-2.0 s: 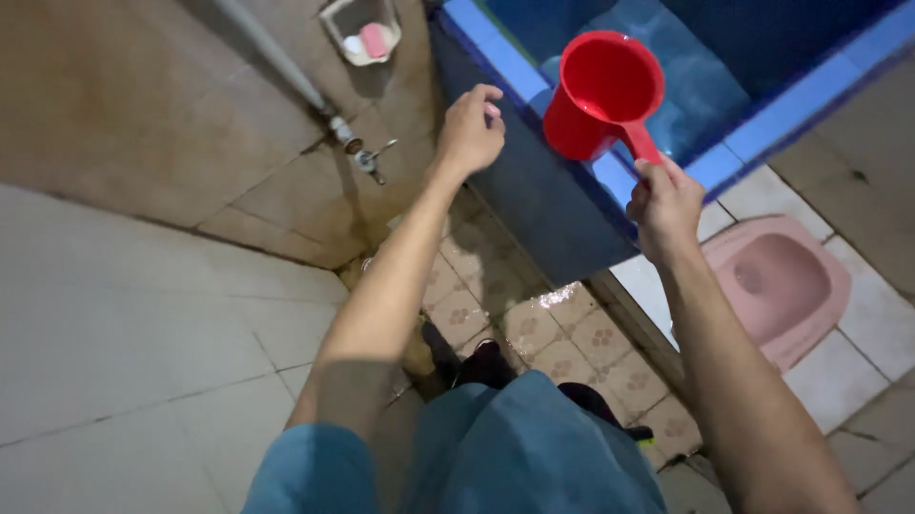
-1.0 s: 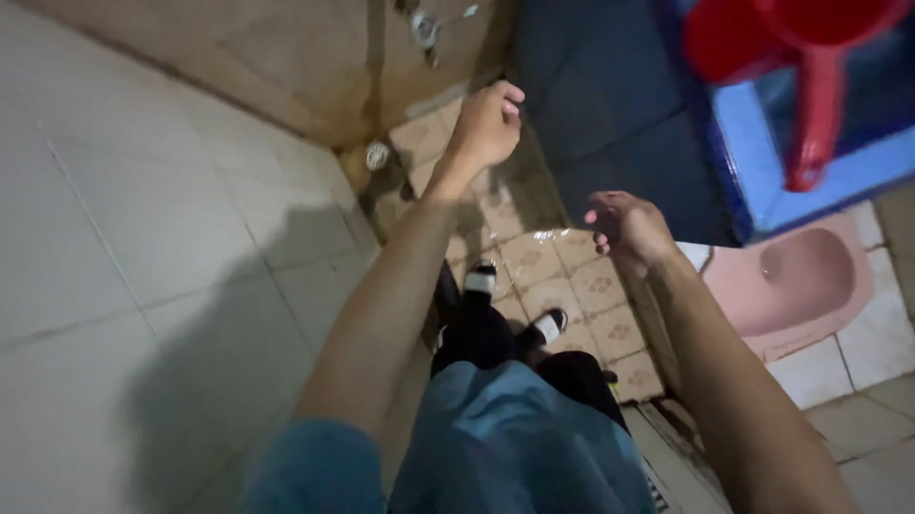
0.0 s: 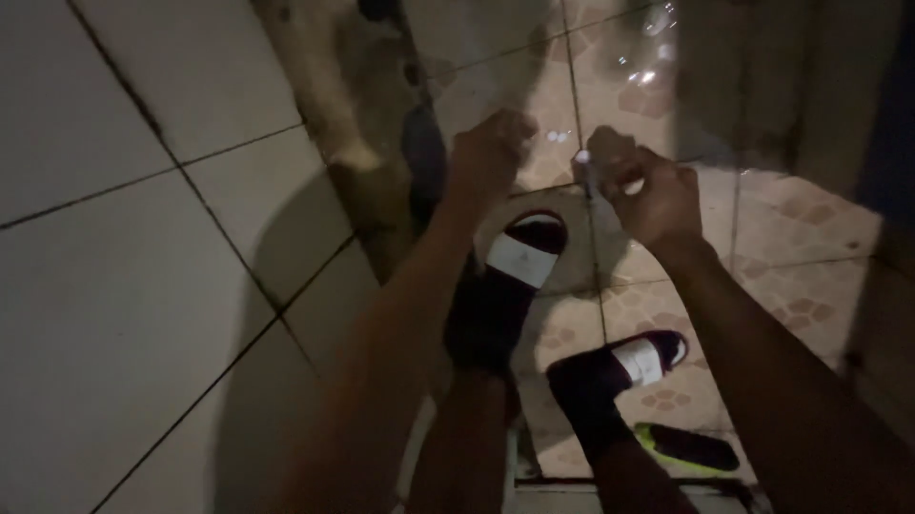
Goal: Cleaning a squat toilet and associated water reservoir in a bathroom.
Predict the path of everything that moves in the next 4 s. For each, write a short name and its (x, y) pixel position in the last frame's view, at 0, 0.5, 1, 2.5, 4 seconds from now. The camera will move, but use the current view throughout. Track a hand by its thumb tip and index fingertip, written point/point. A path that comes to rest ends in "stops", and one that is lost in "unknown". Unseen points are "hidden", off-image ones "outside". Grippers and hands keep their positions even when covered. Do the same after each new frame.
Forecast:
left hand: (510, 138)/(524, 125) (525, 139)/(526, 130) (554, 123)/(561, 117) unknown
right hand: (601, 186)/(615, 156) (572, 169)/(571, 155) (552, 143)/(559, 122) unknown

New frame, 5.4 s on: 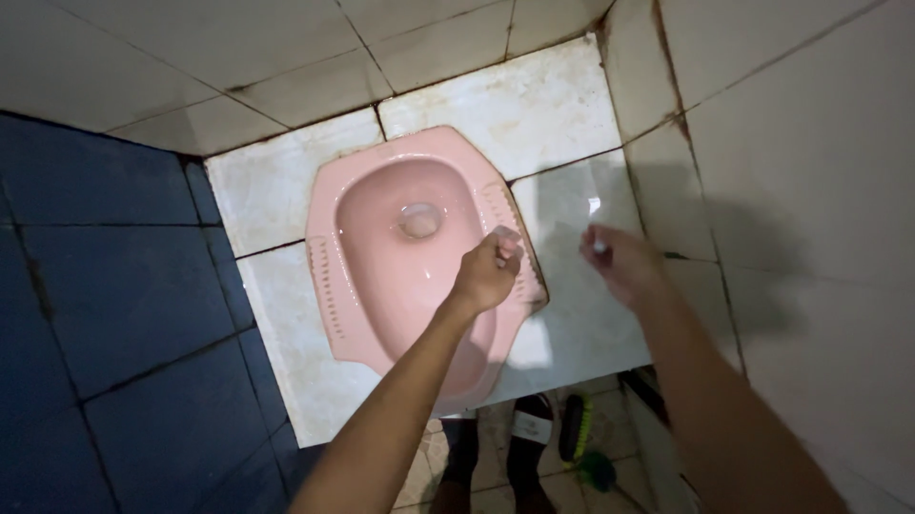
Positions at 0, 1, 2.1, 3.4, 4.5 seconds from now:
small white ball: (599, 247) (594, 269) (463, 268) hidden hidden
left hand: (515, 256)/(511, 245) (510, 272)/(503, 254) (365, 314)/(349, 293) (366, 327)/(349, 306) (609, 512)/(605, 487)
right hand: (598, 229)/(593, 230) (593, 249)/(590, 252) (470, 270)/(463, 267) (452, 303)/(444, 305) outside

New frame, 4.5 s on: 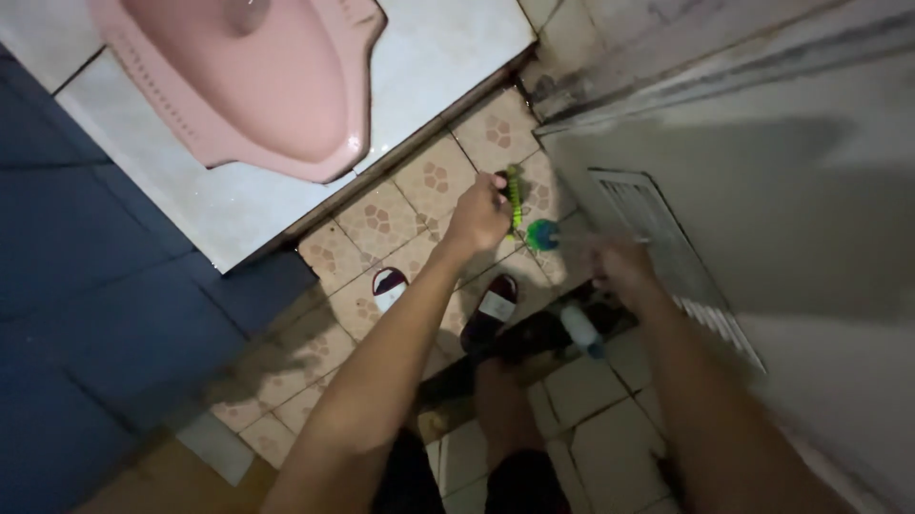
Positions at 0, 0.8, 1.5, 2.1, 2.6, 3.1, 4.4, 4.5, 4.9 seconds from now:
toilet brush with white handle and green-blue head: (575, 238) (579, 235) (461, 202) (219, 444) outside outside outside outside outside
left hand: (505, 203)/(498, 186) (479, 219)/(478, 203) (355, 226)/(350, 211) outside outside outside outside outside outside
right hand: (591, 241)/(585, 251) (615, 218)/(609, 240) (432, 212)/(435, 196) outside outside outside outside outside outside

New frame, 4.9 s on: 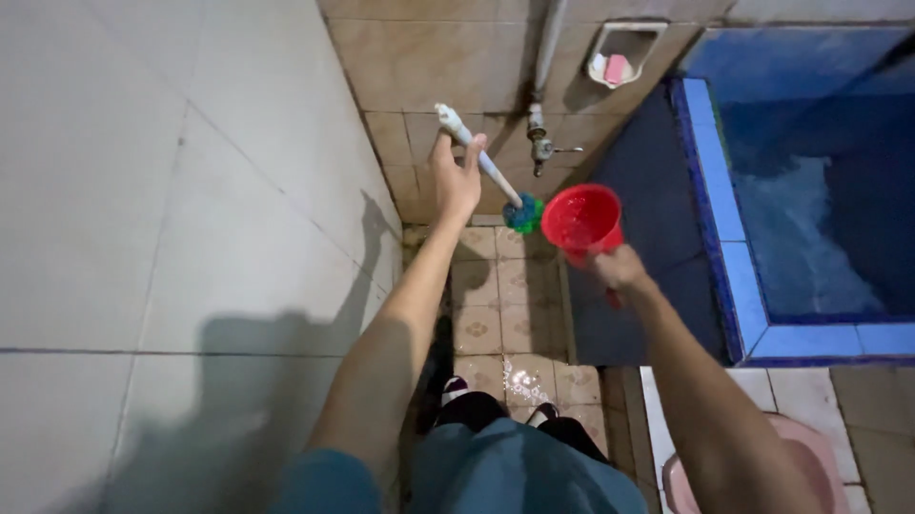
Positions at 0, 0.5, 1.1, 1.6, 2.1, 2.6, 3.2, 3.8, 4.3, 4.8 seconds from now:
red plastic water dipper: (583, 226) (560, 238) (508, 216) (495, 206) (496, 194) (502, 183) (501, 183) (507, 175) (504, 173) (498, 171)
toilet brush with white handle and green-blue head: (490, 168) (470, 203) (433, 175) (422, 170) (423, 165) (423, 173) (434, 161) (439, 161) (438, 168) (437, 168)
left hand: (481, 134)/(467, 136) (464, 165)/(449, 173) (428, 141)/(416, 155) (406, 145)/(399, 136) (411, 143)/(408, 126) (433, 141)/(408, 144) (424, 137)/(431, 114) (433, 138)/(443, 115) (439, 136)/(434, 109) (437, 128)/(422, 118)
right hand: (591, 254)/(589, 246) (568, 268)/(569, 274) (514, 232)/(514, 239) (497, 231)/(495, 235) (499, 226)/(493, 228) (500, 220)/(511, 216) (500, 219)/(507, 215) (507, 216)/(508, 210) (506, 213)/(513, 204) (500, 214)/(500, 207)

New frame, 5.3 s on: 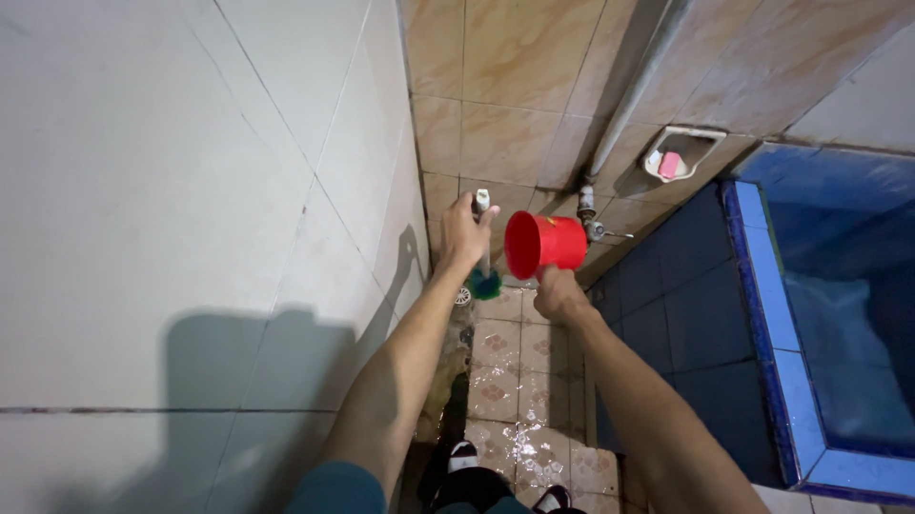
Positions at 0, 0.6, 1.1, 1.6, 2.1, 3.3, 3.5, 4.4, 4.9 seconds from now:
red plastic water dipper: (543, 244) (543, 235) (559, 196) (847, 214) (889, 374) (714, 289) (626, 306) (513, 268) (515, 261)
toilet brush with white handle and green-blue head: (483, 248) (487, 234) (496, 246) (573, 279) (639, 309) (531, 278) (497, 272) (456, 227) (461, 221)
left hand: (498, 208)/(480, 207) (485, 204)/(489, 182) (508, 211)/(501, 192) (602, 237)/(587, 226) (656, 270)/(644, 260) (531, 234)/(515, 223) (486, 229)/(477, 218) (459, 185)/(442, 186) (467, 183)/(447, 188)
right hand: (543, 289)/(548, 281) (546, 279)/(549, 274) (568, 280)/(573, 234) (771, 282)/(806, 261) (830, 400)/(826, 412) (731, 324)/(720, 338) (641, 327)/(633, 339) (521, 286)/(525, 295) (522, 280)/(533, 293)

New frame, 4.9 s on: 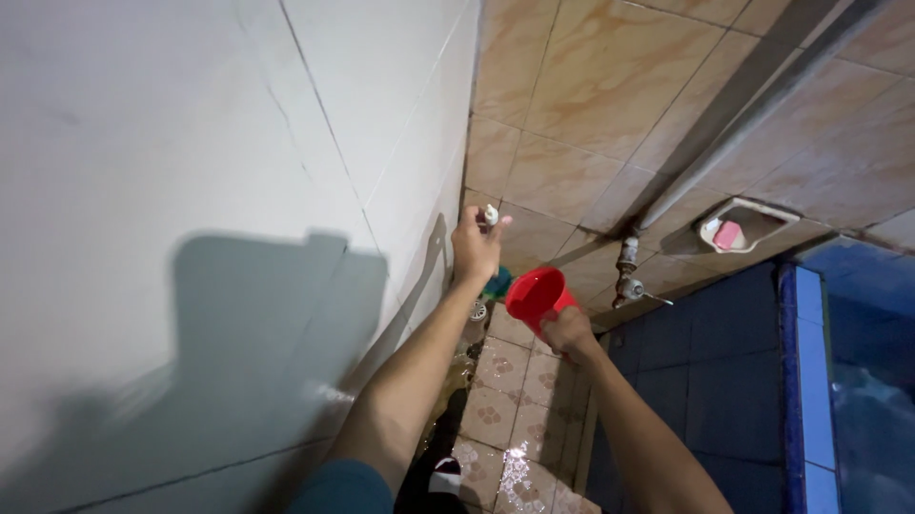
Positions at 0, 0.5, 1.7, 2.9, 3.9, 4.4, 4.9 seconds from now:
red plastic water dipper: (540, 300) (547, 293) (555, 284) (567, 272) (715, 222) outside (898, 498)
toilet brush with white handle and green-blue head: (495, 254) (499, 254) (505, 264) (512, 268) (553, 291) (678, 384) (688, 431)
left hand: (509, 217)/(487, 217) (511, 216)/(497, 211) (528, 228)/(508, 220) (534, 228)/(513, 219) (586, 257)/(581, 241) (721, 349)/(715, 338) (729, 408)/(724, 404)
right hand: (544, 322)/(552, 337) (546, 319)/(559, 325) (555, 323)/(564, 323) (563, 308)/(573, 307) (668, 294)/(686, 282) (874, 456)/(901, 467) outside

